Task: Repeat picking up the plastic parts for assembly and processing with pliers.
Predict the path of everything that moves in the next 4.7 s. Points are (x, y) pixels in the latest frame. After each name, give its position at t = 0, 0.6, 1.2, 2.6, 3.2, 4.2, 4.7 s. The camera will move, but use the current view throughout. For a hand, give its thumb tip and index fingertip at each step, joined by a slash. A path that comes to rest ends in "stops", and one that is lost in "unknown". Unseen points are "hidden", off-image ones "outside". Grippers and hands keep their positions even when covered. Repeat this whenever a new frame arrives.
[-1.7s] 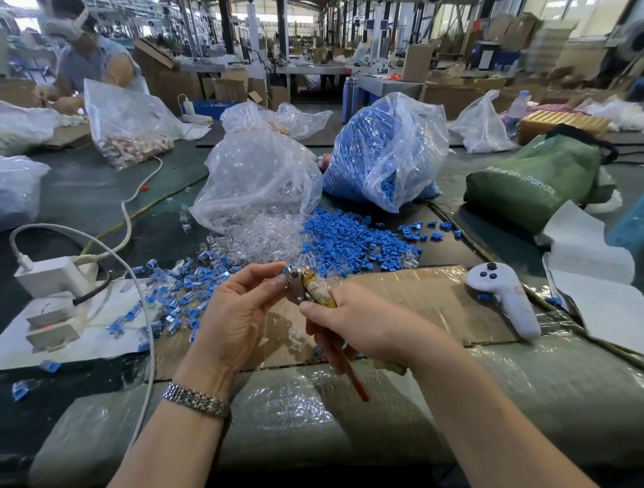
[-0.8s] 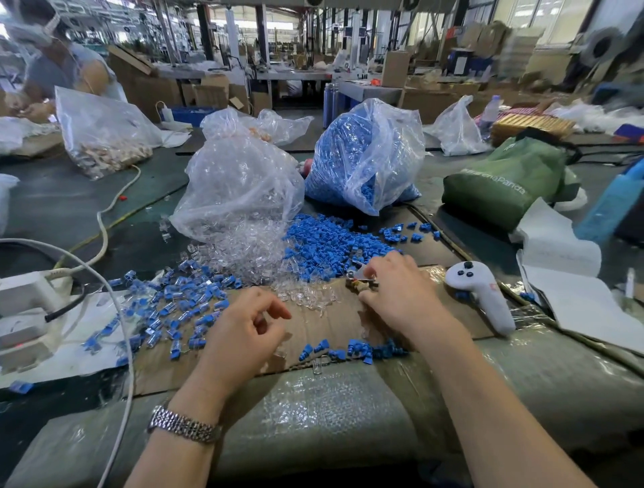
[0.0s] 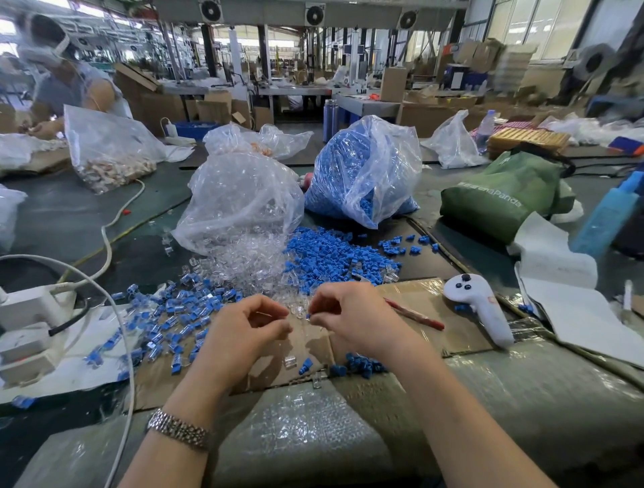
red-handled pliers: (404, 311) (404, 311) (404, 311) (368, 304) (368, 266) (315, 328) (315, 321)
small blue plastic part: (308, 315) (292, 307) (294, 309) (290, 303) (282, 294) (274, 290) (274, 290)
small clear plastic part: (289, 316) (291, 302) (290, 304) (283, 303) (288, 300) (279, 293) (279, 293)
left hand: (289, 327)/(286, 318) (283, 317)/(288, 307) (291, 323)/(298, 310) (285, 316)/(291, 303) (276, 307)/(281, 295) (270, 305)/(273, 291) (270, 300)/(272, 289)
right hand: (312, 319)/(310, 314) (295, 304)/(292, 304) (300, 308)/(298, 306) (368, 315)/(392, 305) (379, 285)/(380, 282) (295, 329)/(312, 347) (288, 322)/(309, 343)

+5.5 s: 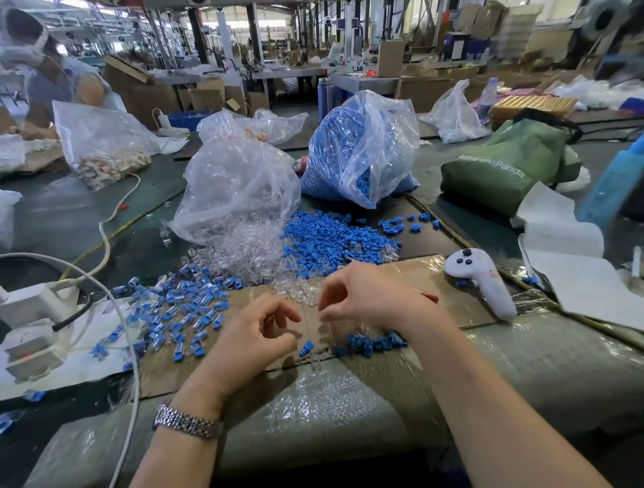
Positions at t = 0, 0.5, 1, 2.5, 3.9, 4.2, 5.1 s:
red-handled pliers: (427, 297) (427, 297) (427, 297) (427, 297) (352, 276) (321, 295) (333, 270)
small blue plastic part: (306, 348) (303, 339) (309, 268) (303, 279) (282, 260) (280, 261) (254, 261)
small clear plastic part: (293, 340) (295, 338) (298, 267) (300, 277) (288, 263) (286, 264) (258, 265)
left hand: (292, 338)/(297, 324) (296, 335)/(295, 329) (296, 276)/(296, 268) (301, 289)/(304, 282) (279, 276)/(283, 263) (280, 277)/(283, 265) (257, 270)/(254, 265)
right hand: (318, 317)/(320, 314) (302, 336)/(305, 333) (313, 272)/(309, 266) (309, 275)/(306, 276) (345, 287)/(348, 298) (314, 305)/(318, 317) (316, 287)/(342, 299)

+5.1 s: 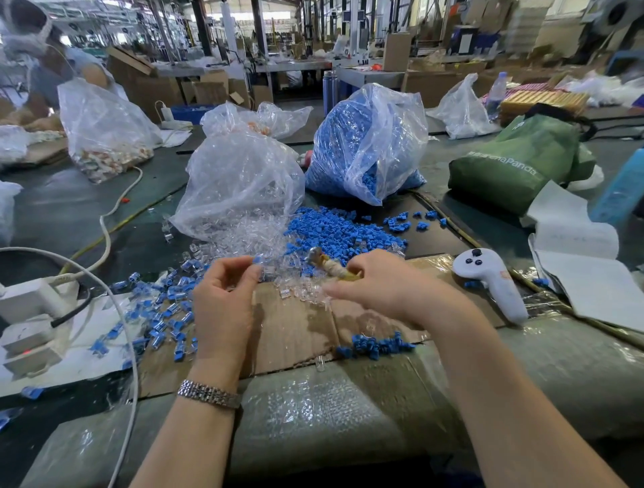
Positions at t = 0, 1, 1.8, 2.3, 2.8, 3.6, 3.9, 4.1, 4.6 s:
red-handled pliers: (340, 272) (429, 293) (429, 293) (429, 293) (429, 293) (429, 293) (380, 282) (379, 276) (334, 299)
small blue plastic part: hidden hidden hidden (320, 278) (315, 288) (316, 286) (312, 280) (303, 273) (286, 261)
small clear plastic part: hidden hidden (323, 296) (309, 296) (311, 292) (312, 283) (306, 281) (295, 273) (279, 265)
left hand: (260, 268)/(257, 263) (322, 307)/(321, 292) (324, 296)/(317, 302) (307, 286)/(304, 293) (317, 291)/(313, 289) (314, 298)/(320, 288) (308, 293)/(312, 282) (298, 285)/(304, 274) (285, 276)/(289, 262)
right hand: (321, 287)/(347, 300) (349, 349)/(348, 334) (353, 317)/(348, 319) (326, 276)/(325, 276) (320, 285)/(319, 285) (321, 285)/(320, 279) (367, 292)/(399, 271) (378, 281)/(397, 278) (327, 308)/(329, 317)

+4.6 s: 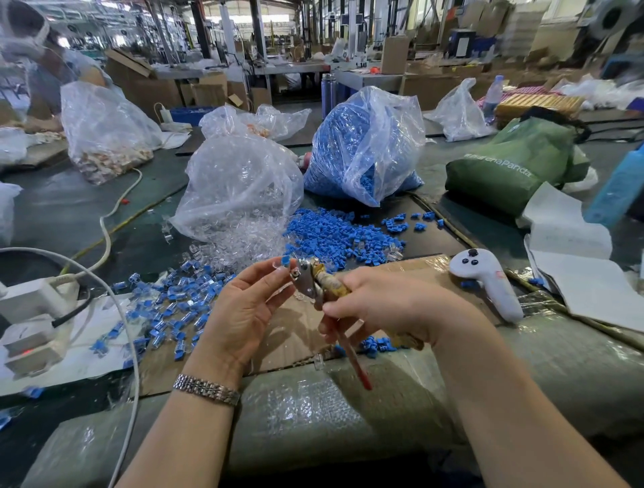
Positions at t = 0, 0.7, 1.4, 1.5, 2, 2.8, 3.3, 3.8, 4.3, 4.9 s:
red-handled pliers: (332, 297) (330, 304) (376, 279) (372, 275) (445, 305) (445, 305) (445, 305) (445, 305) (376, 283) (344, 298)
small blue plastic part: (285, 261) (296, 268) (253, 293) hidden hidden hidden hidden hidden hidden hidden
small clear plastic part: (279, 265) (299, 271) hidden hidden hidden hidden hidden hidden hidden hidden
small blue plastic part: (339, 350) (339, 350) (339, 350) (339, 350) (337, 351) (325, 277) (316, 282) (317, 288) (315, 281) (285, 261)
small clear plastic part: hidden hidden hidden hidden hidden (306, 286) (312, 285) (313, 285) (307, 280) (292, 265)
left hand: (284, 275)/(288, 262) (292, 278)/(295, 267) (265, 281)/(269, 271) (280, 285)/(285, 279) (317, 298)/(320, 277) (304, 297)/(299, 288) (309, 285)/(320, 279) (318, 296)/(320, 283) (313, 292)/(316, 280) (286, 277)/(285, 263)
right hand: (326, 307)/(327, 316) (309, 298)/(326, 323) (358, 290)/(388, 287) (356, 288)/(381, 268) (332, 350)/(341, 340) (329, 279)/(325, 274) (320, 279)/(319, 278) (323, 282)/(317, 285) (365, 290)/(392, 271) (338, 306)/(346, 319)

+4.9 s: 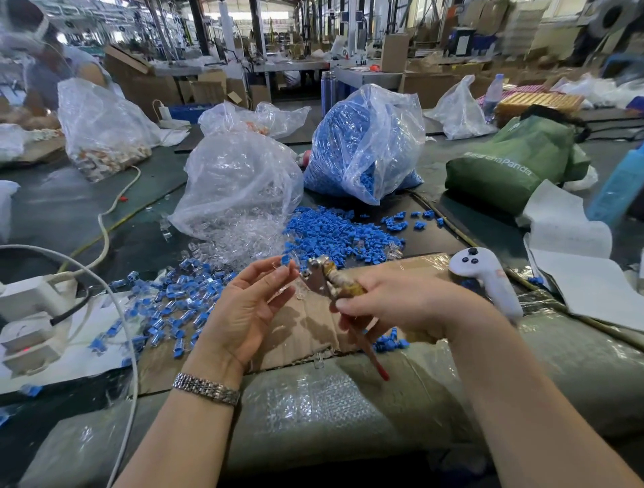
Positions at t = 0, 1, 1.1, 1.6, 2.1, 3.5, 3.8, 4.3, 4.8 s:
red-handled pliers: (344, 297) (335, 301) (338, 297) (381, 275) (438, 290) stops
small blue plastic part: (285, 260) (296, 269) (295, 268) (238, 279) hidden hidden hidden hidden hidden
small blue plastic part: hidden hidden hidden hidden hidden (329, 276) (322, 277) (318, 284) (322, 283)
left hand: (285, 275)/(285, 262) (298, 280)/(299, 269) (297, 277)/(294, 267) (250, 277)/(246, 261) (298, 291)/(303, 287) (314, 296)/(315, 277) (307, 285)/(317, 275) (316, 292)/(323, 283) (315, 293)/(322, 282)
right hand: (338, 304)/(345, 318) (316, 300)/(331, 317) (319, 299)/(337, 317) (369, 287)/(392, 278) (357, 339)/(359, 329) (336, 278)/(329, 274) (329, 276)/(325, 275) (321, 277)/(318, 279) (329, 274)/(327, 264)

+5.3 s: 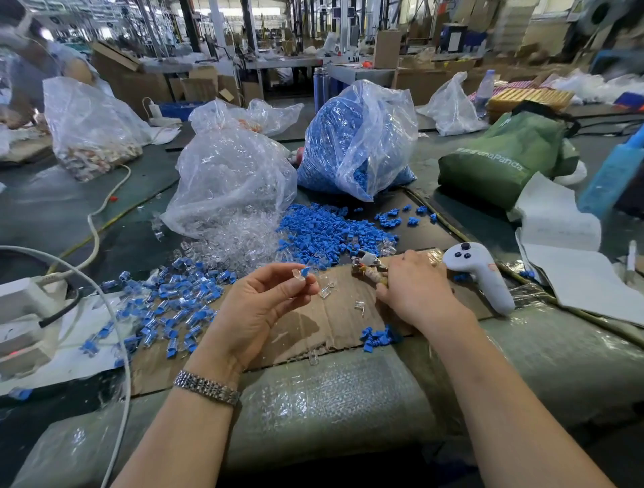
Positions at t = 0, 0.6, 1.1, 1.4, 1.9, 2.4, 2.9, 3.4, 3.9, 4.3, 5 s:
red-handled pliers: (374, 275) (327, 292) (322, 296) (332, 295) (373, 273) (417, 283) stops
small blue plastic part: (304, 272) (278, 254) (289, 261) (292, 264) (246, 292) (246, 292) (246, 292) hidden hidden hidden hidden
small clear plastic part: (298, 274) (271, 259) (292, 264) (296, 267) hidden hidden hidden hidden hidden hidden hidden
small blue plastic part: hidden hidden hidden hidden hidden hidden hidden (324, 268) (301, 277) (311, 275) (311, 277)
left hand: (300, 283)/(307, 270) (278, 270)/(280, 254) (287, 275)/(291, 260) (291, 275)/(292, 262) (230, 283)/(227, 267) (308, 288)/(311, 270) (328, 297)/(328, 292) (310, 281)/(305, 271) (298, 273)/(300, 278) (307, 286)/(318, 281) (307, 289)/(314, 277)
right hand: (379, 281)/(391, 271) (314, 297)/(321, 307) (298, 293)/(316, 317) (304, 296)/(321, 320) (361, 282)/(385, 274) (356, 339)/(358, 328) (363, 316)/(360, 318) (329, 267)/(330, 269) (305, 275)/(306, 277) (316, 273)/(315, 276) (319, 271)/(320, 261)

